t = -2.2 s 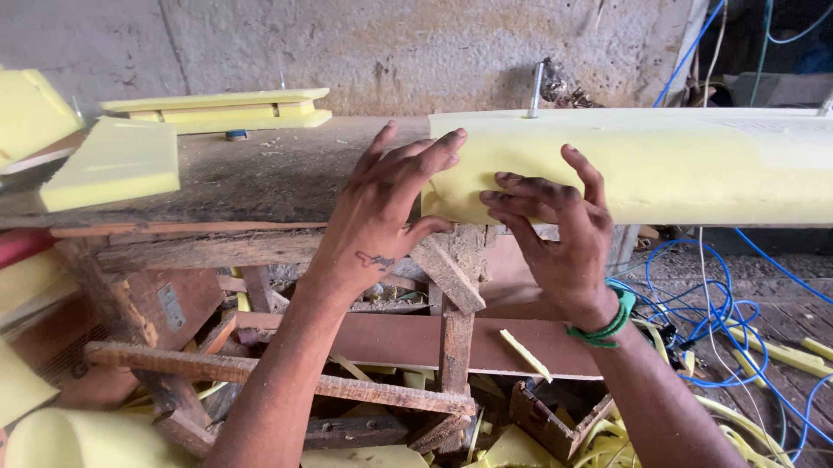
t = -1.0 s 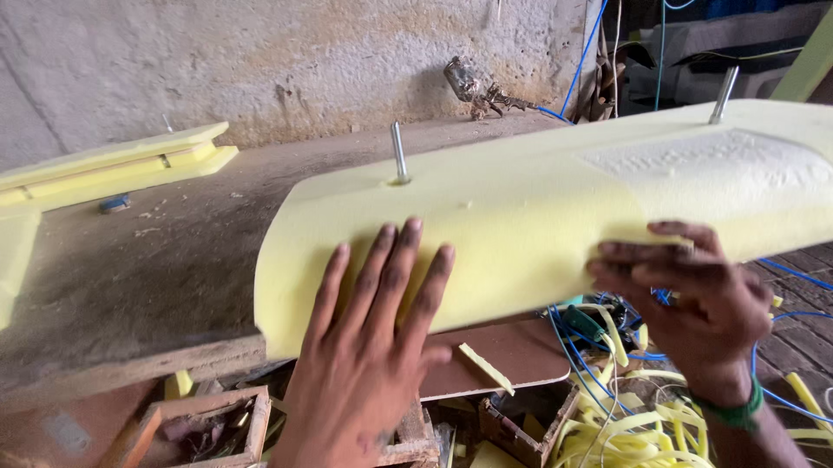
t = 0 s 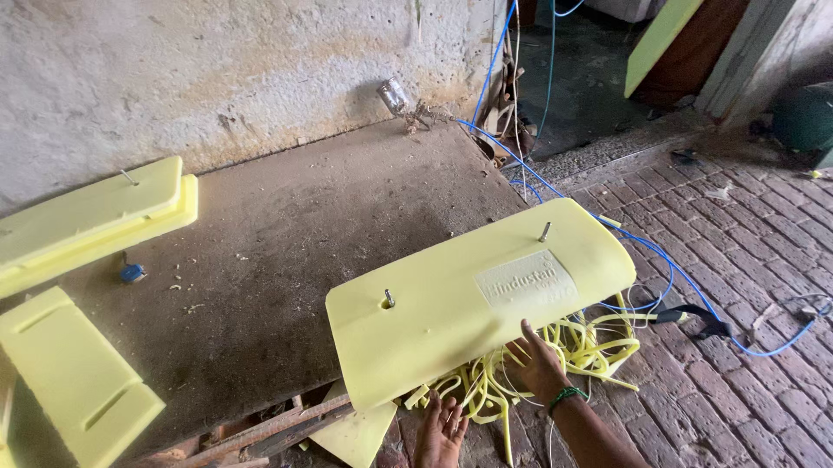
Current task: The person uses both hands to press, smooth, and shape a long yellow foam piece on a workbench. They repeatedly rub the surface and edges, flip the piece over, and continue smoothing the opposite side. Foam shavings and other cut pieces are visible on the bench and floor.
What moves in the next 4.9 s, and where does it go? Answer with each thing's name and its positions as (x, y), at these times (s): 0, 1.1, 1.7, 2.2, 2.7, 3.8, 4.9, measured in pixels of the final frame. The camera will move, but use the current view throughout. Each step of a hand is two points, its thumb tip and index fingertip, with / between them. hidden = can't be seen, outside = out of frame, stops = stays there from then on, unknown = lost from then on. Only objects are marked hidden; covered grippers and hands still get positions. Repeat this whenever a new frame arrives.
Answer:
long yellow foam-covered panel with two bolts: (482, 302) (450, 256) (407, 195) (454, 299) (448, 297) (425, 222) (437, 212)
left hand: (436, 386)/(441, 383) (450, 318)/(429, 307) (347, 183)/(348, 173) (476, 253)/(472, 255) (446, 262)/(433, 242) (502, 235)/(492, 161) (537, 216)/(514, 159)
right hand: (520, 314)/(514, 322) (565, 261)/(534, 257) (498, 304)/(484, 305) (521, 345)/(515, 335) (531, 338)/(522, 322) (522, 232)/(516, 219) (546, 196)/(535, 151)

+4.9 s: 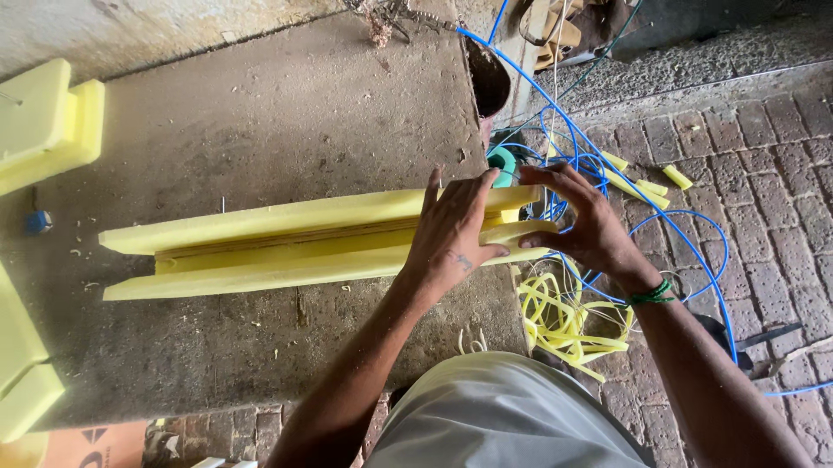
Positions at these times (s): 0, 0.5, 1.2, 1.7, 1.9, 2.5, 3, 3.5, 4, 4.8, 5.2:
left hand: (506, 259)/(490, 166) (507, 244)/(500, 174) (506, 244)/(498, 177) (506, 249)/(501, 172) (473, 275)/(476, 180) (485, 254)/(491, 180) (483, 244)/(494, 184) (466, 220)/(490, 180) (470, 253)/(458, 178) (472, 239)/(466, 183) (473, 233)/(470, 184)
right hand: (518, 246)/(522, 168) (520, 239)/(535, 174) (518, 227)/(541, 169) (515, 226)/(531, 193) (516, 222)/(536, 186) (513, 221)/(534, 178) (503, 226)/(526, 168) (497, 233)/(516, 160) (499, 226)/(516, 173) (493, 232)/(523, 164) (482, 233)/(508, 162)

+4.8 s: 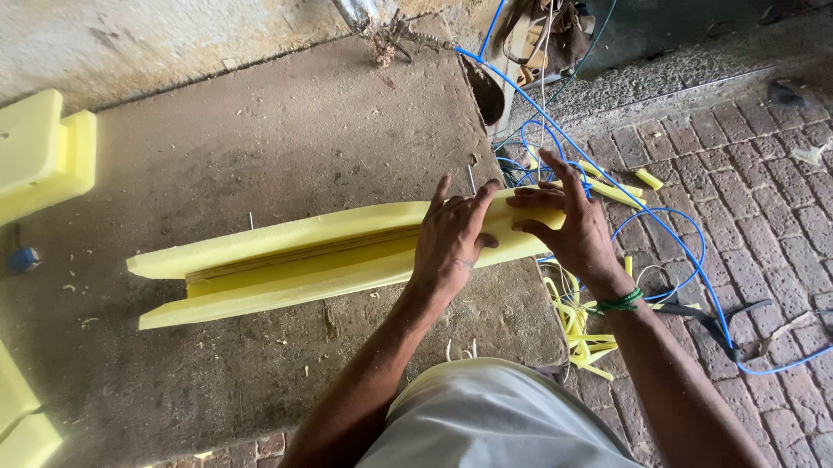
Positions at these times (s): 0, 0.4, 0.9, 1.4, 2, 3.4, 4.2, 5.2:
left hand: (496, 234)/(492, 178) (495, 229)/(495, 180) (483, 245)/(479, 176) (483, 239)/(476, 177) (468, 244)/(459, 176) (450, 244)/(446, 189) (453, 245)/(447, 183) (435, 254)/(426, 191)
right hand: (518, 224)/(544, 157) (507, 226)/(530, 157) (502, 230)/(541, 147) (497, 229)/(528, 156) (487, 234)/(506, 165) (466, 234)/(482, 170) (474, 223)/(482, 188) (447, 234)/(455, 184)

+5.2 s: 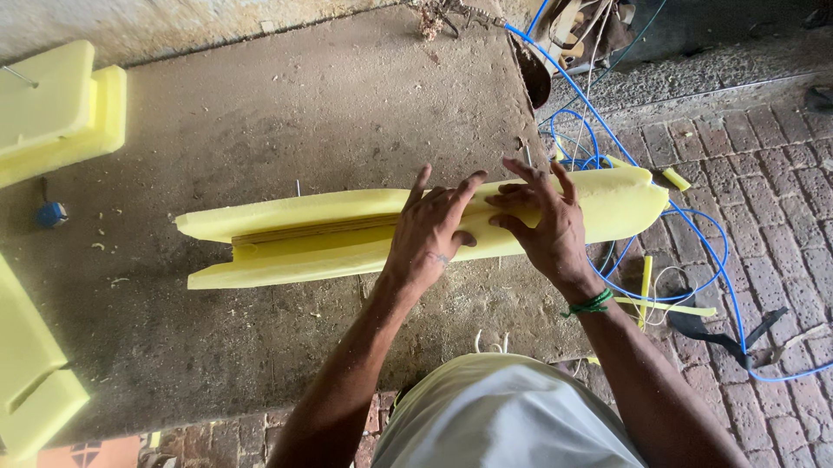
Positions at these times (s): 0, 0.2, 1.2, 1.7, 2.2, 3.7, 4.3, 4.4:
long yellow foam-covered panel with two bolts: (424, 231) (425, 233) (430, 232) (432, 228) (433, 229) (443, 230) stops
left hand: (476, 238)/(478, 172) (477, 235)/(479, 174) (466, 245)/(465, 178) (461, 242)/(463, 177) (464, 244)/(461, 175) (451, 238)/(452, 168) (426, 245)/(423, 175) (428, 241)/(424, 176)
right hand: (493, 219)/(509, 167) (491, 217)/(507, 176) (492, 228)/(528, 151) (487, 222)/(529, 151) (478, 225)/(519, 150) (462, 220)/(480, 179) (438, 232)/(462, 160) (440, 226)/(459, 172)

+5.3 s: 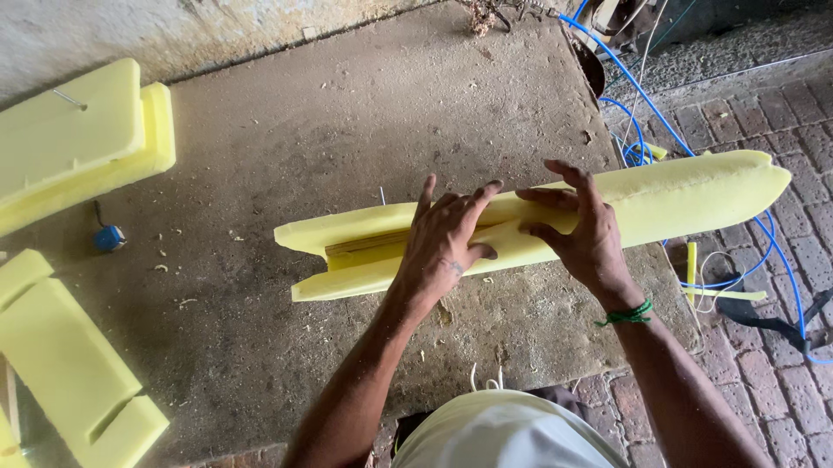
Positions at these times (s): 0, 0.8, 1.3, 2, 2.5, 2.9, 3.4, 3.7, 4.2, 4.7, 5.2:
left hand: (491, 251)/(490, 182) (498, 243)/(495, 184) (499, 255)/(486, 176) (475, 250)/(472, 189) (477, 255)/(470, 182) (457, 252)/(454, 191) (456, 252)/(456, 191) (458, 256)/(458, 191) (449, 249)/(441, 190) (452, 251)/(441, 189) (431, 256)/(424, 195)
right hand: (522, 229)/(547, 170) (508, 224)/(518, 197) (500, 227)/(508, 179) (491, 224)/(501, 187) (481, 227)/(496, 189) (476, 243)/(483, 186) (474, 235)/(494, 183) (479, 226)/(494, 194) (463, 237)/(473, 184) (453, 243)/(465, 177) (453, 231)/(468, 193)

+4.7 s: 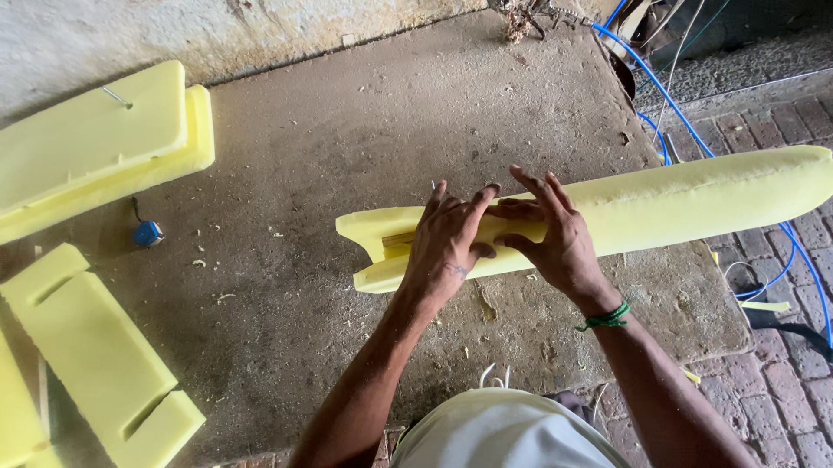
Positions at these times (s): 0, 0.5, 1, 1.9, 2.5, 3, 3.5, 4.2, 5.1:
left hand: (495, 248)/(490, 183) (473, 253)/(471, 190) (480, 247)/(472, 187) (462, 254)/(457, 192) (463, 247)/(459, 193) (461, 271)/(458, 192) (460, 257)/(451, 188) (449, 268)/(445, 191) (449, 255)/(437, 184)
right hand: (500, 237)/(517, 170) (499, 227)/(516, 188) (494, 228)/(501, 193) (486, 238)/(497, 178) (481, 239)/(479, 213) (479, 236)/(479, 225) (469, 232)/(471, 231) (463, 232)/(464, 233) (449, 246)/(445, 222)

